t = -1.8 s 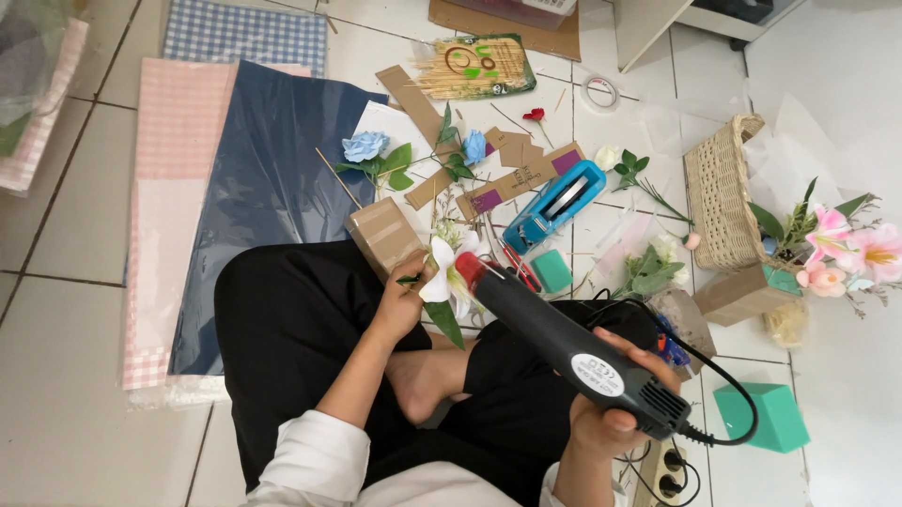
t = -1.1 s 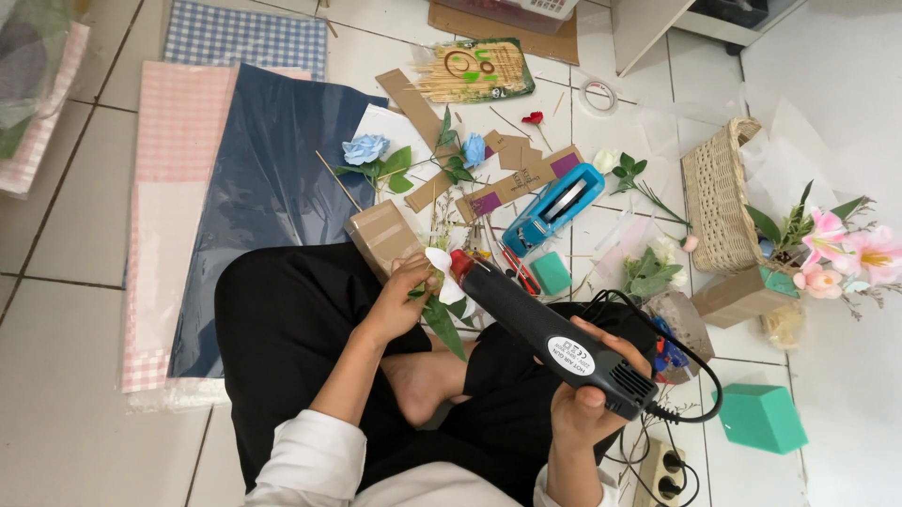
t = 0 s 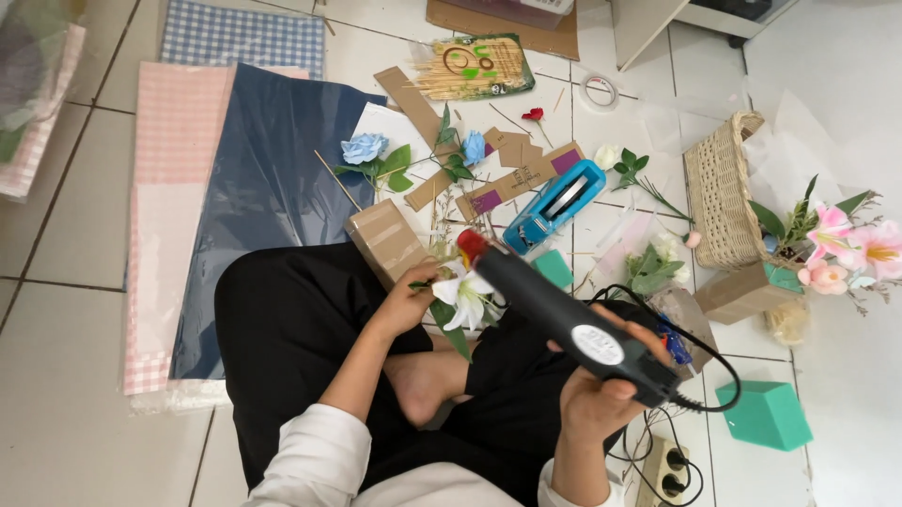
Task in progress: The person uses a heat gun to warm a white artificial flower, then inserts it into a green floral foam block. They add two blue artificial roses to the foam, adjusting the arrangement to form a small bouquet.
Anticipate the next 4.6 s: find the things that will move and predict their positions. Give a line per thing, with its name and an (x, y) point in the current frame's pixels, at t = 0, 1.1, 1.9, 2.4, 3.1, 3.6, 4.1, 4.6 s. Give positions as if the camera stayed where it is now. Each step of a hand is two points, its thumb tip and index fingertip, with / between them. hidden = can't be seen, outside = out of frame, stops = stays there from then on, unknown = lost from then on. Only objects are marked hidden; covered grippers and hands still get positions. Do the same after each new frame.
black heat gun: (567, 318) (601, 220) (592, 222) stops
white artificial lily: (464, 294) (444, 269) (417, 204) (390, 223) (401, 235) (401, 235) (416, 229) (423, 227)
left hand: (441, 284)/(451, 285) (424, 267)/(444, 256) (433, 256)/(440, 245) (400, 252)/(398, 246) (408, 265)/(404, 261) (410, 251)/(407, 242) (429, 255)/(427, 248) (439, 259)/(436, 250)
right hand: (626, 387)/(637, 331) (607, 239)/(601, 240) (438, 289)/(432, 288) (434, 292)/(427, 289) (434, 290)/(427, 290) (435, 289)/(429, 289) (436, 284)/(429, 284) (437, 273)/(429, 277)

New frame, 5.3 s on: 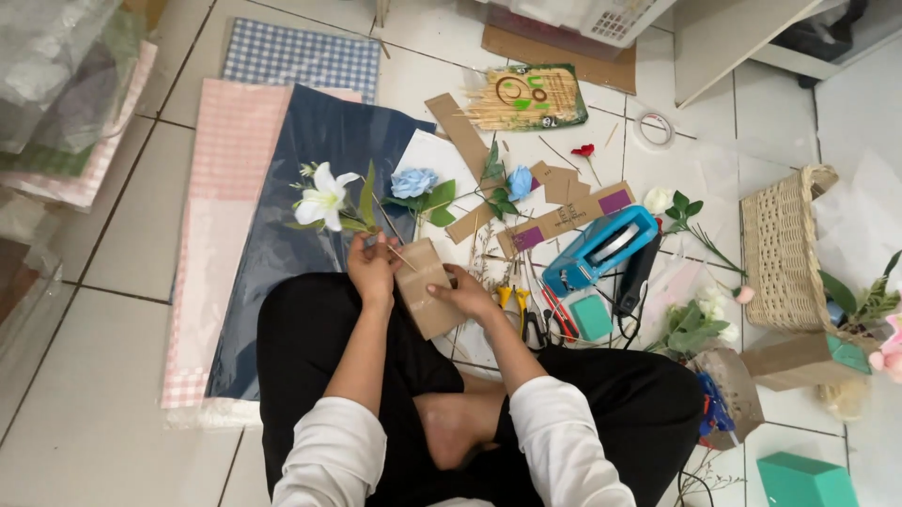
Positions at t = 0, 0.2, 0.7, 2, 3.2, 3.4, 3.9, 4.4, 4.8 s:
white artificial lily: (326, 199) (329, 184) (384, 204) (382, 197) (413, 221) (417, 227) (441, 233) (441, 235) (428, 229)
cardboard-wrapped green foam block: (427, 287) (438, 284) (473, 304) (473, 319) (469, 327) (472, 323) (484, 329) stops
pale blue artificial rose: (413, 183) (431, 166) (548, 230) (538, 231) (525, 229) (535, 233) (557, 254) (565, 262) (553, 246)
left hand: (381, 234)/(377, 232) (388, 227)/(385, 227) (441, 231)/(444, 231) (427, 239)/(428, 241) (443, 269)/(442, 273) (451, 268)/(453, 269) (492, 310)/(471, 278) (492, 313)/(471, 279) (474, 292)/(460, 269)
right hand: (423, 286)/(443, 267) (441, 285)/(449, 269) (477, 327)/(493, 285) (471, 334)/(485, 292) (468, 340)/(479, 302) (469, 337)/(487, 293) (510, 278)/(504, 276) (511, 278)/(501, 279) (499, 291)/(498, 271)

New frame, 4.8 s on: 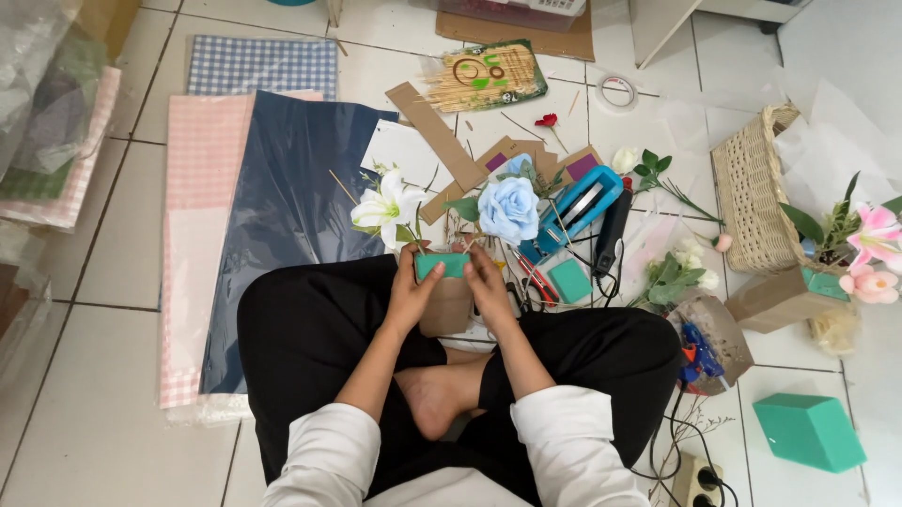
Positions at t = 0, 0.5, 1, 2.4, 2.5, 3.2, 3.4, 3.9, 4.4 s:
pale blue artificial rose: (509, 210) (490, 205) (486, 207) (488, 204) (487, 204) (492, 207) stops
left hand: (442, 265)/(427, 245) (398, 222)/(388, 206) (398, 227)/(389, 210) (397, 230)/(393, 219) (397, 230)/(396, 222) (410, 233)/(410, 225) (413, 236)/(411, 226) (409, 235)/(407, 227) (400, 234)/(385, 220)
right hand: (463, 260)/(462, 243) (437, 281)/(450, 247) stops

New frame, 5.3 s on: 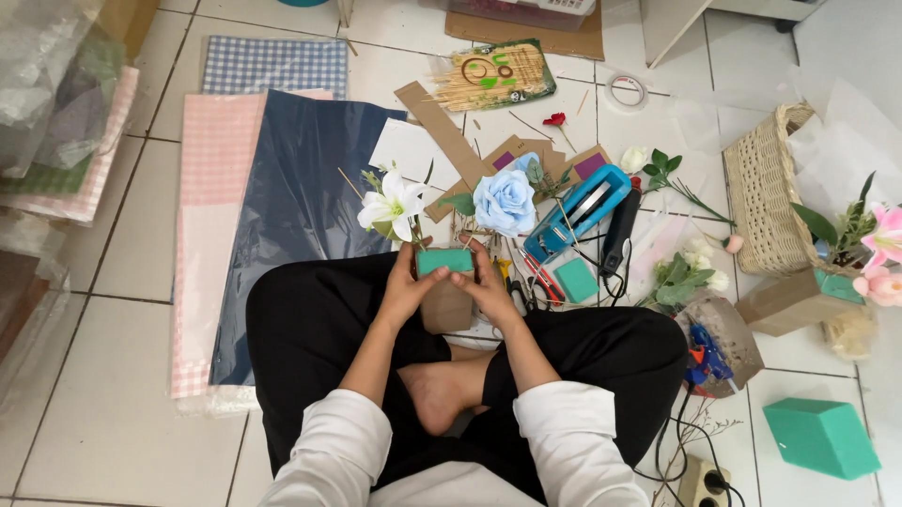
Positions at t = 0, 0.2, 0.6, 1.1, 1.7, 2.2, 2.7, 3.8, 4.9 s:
white artificial lily: (393, 206) (400, 205) (403, 208) (408, 218) (365, 203) (359, 202) (366, 205) (398, 207) (401, 209)
pale blue artificial rose: (505, 203) (509, 202) (514, 209) (512, 213) (467, 176) (457, 173) (468, 180) hidden (512, 199)
deeper blue artificial rose: (526, 165) (526, 165) (526, 165) (526, 165) (525, 167) (562, 123) (541, 222) (502, 203) (476, 236)
left hand: (451, 269)/(427, 235) (457, 278)/(435, 240) (458, 280)/(439, 245) (462, 282)/(434, 244) (438, 258)/(411, 236) (434, 255)/(407, 236) (439, 263)/(413, 240) (459, 276)/(436, 247) (459, 278)/(434, 240)
right hand: (450, 273)/(464, 233) (455, 270)/(464, 233) (474, 245)/(473, 237) (472, 247)/(474, 244) (571, 230)/(569, 228) (581, 226)/(578, 225) (485, 276)/(479, 277) (459, 246)/(456, 246) (478, 250)/(472, 253)

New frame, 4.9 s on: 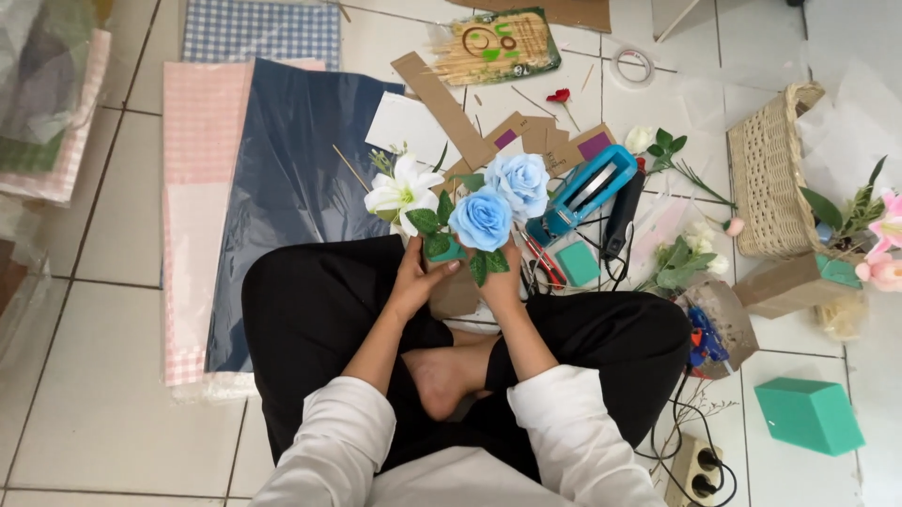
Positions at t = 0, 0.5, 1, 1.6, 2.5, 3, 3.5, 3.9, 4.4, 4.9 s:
white artificial lily: (403, 193) (407, 196) (408, 197) (417, 203) (415, 200) (421, 201) (418, 201) (401, 191) (410, 194) (414, 195)
pale blue artificial rose: (519, 183) (518, 188) (521, 191) (532, 206) (529, 201) (535, 204) (531, 202) (513, 181) (521, 189) (524, 192)
deeper blue artificial rose: (481, 221) (473, 235) (469, 235) (474, 239) (472, 245) (479, 244) (476, 241) (461, 229) (468, 235) (464, 237)
right hand: (483, 237)/(478, 239) (465, 243)/(478, 225) (472, 247)/(471, 255) (474, 253)/(477, 235) (473, 264)/(480, 225) (453, 261)/(477, 231) (456, 263)/(471, 210) (479, 266)/(502, 215) (464, 243)/(511, 221) (466, 246)/(502, 227)

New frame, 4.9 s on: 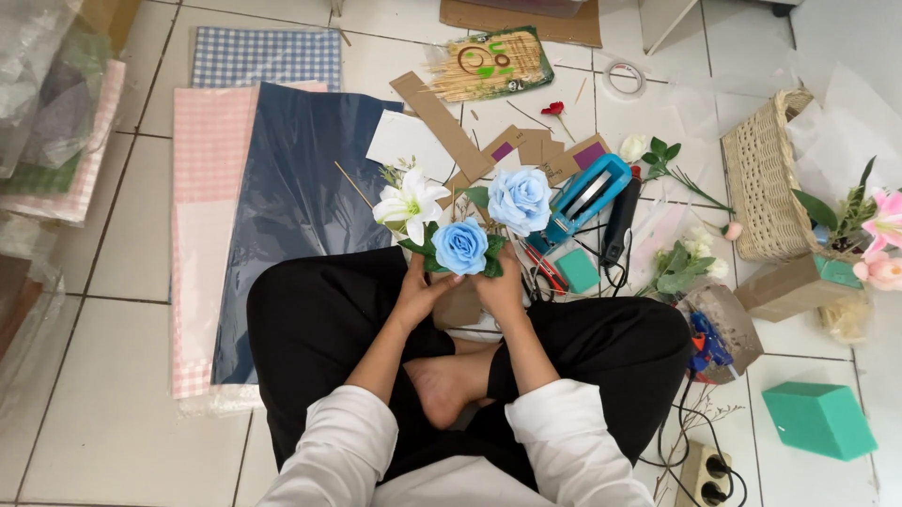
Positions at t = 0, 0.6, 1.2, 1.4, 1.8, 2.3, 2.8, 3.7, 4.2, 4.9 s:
pale blue artificial rose: (519, 200) (516, 199) (512, 196) (511, 195) (508, 192) (505, 188) (514, 197) stops
deeper blue artificial rose: (461, 245) (458, 247) (453, 242) (451, 244) (465, 243) (460, 241) (460, 241) (468, 238) (460, 235) (465, 218)
left hand: (469, 272)/(435, 231) (467, 273)/(430, 231) (468, 268)/(429, 226) (467, 269)/(427, 226) (467, 268)/(425, 224) (466, 262)/(425, 223) (472, 265)/(421, 219) (475, 276)/(428, 224) stops
right hand: (464, 254)/(499, 235) (463, 254)/(472, 239) (465, 248)/(464, 223) (469, 250)/(464, 225) (472, 254)/(471, 230) (459, 248)/(486, 226) (474, 258)/(472, 236) (482, 240)/(476, 229) (476, 249)/(471, 235) (463, 245)/(463, 258)

